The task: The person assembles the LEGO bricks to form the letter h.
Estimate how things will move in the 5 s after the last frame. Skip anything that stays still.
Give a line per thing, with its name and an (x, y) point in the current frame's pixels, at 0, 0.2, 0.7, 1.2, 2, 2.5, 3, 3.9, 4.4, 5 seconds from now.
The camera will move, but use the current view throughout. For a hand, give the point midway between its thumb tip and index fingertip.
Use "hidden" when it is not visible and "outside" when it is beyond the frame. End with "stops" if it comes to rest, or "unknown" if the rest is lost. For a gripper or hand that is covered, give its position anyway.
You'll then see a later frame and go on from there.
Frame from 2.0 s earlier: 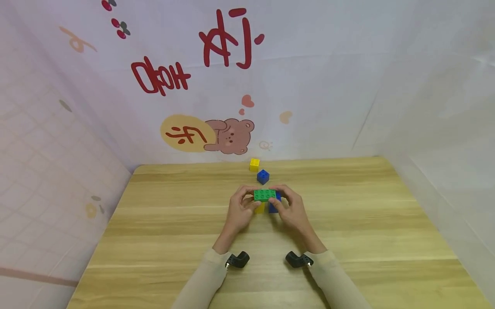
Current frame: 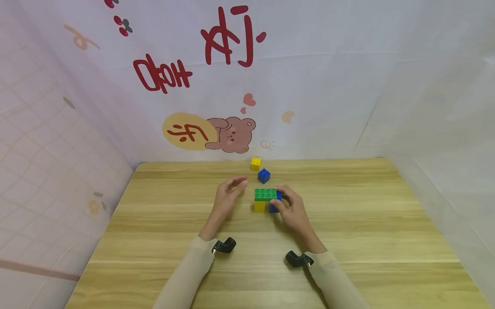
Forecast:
left hand: (246, 181) (245, 179) (247, 177) (252, 176) (262, 175) (265, 176) (265, 176) (262, 177) (259, 178) (256, 178)

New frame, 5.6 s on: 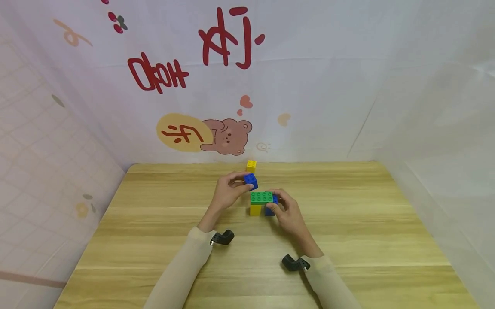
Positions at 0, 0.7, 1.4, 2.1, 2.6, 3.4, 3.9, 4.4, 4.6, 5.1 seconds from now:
small blue square brick: (251, 180) (250, 182) (253, 185) (254, 189) (255, 190) stops
left hand: (251, 181) (250, 181) (253, 185) (255, 188) (255, 190) stops

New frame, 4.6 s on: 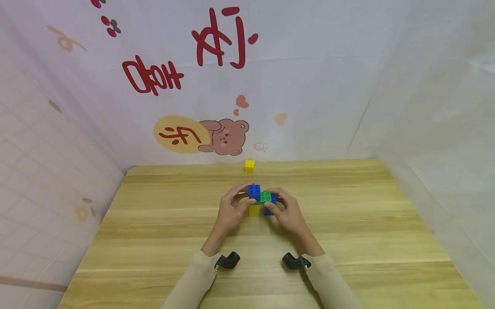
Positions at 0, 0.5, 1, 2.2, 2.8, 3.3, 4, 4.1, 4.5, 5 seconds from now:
left hand: (254, 192) (253, 192) (256, 193) (243, 182) (240, 174) (241, 170) (246, 164) (246, 164) stops

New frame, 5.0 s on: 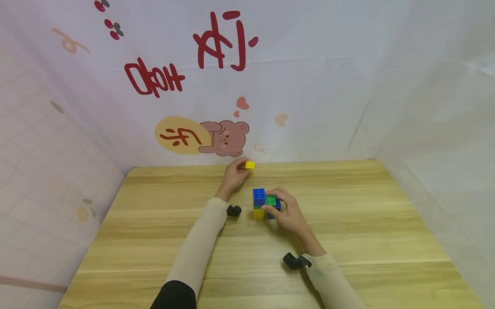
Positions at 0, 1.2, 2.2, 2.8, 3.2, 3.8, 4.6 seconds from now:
small yellow square brick: (250, 167) (251, 172) (248, 179) (246, 181) stops
left hand: (250, 166) (250, 171) (247, 179) (246, 181) stops

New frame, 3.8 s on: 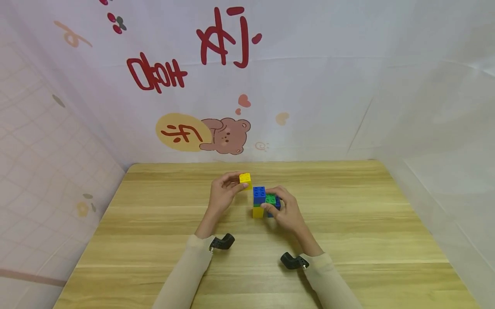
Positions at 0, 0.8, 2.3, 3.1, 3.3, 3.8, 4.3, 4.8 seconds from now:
small yellow square brick: (245, 179) (245, 180) (258, 185) stops
left hand: (244, 179) (244, 180) (258, 185) (258, 185) (258, 185) (259, 186) (259, 186) (260, 191)

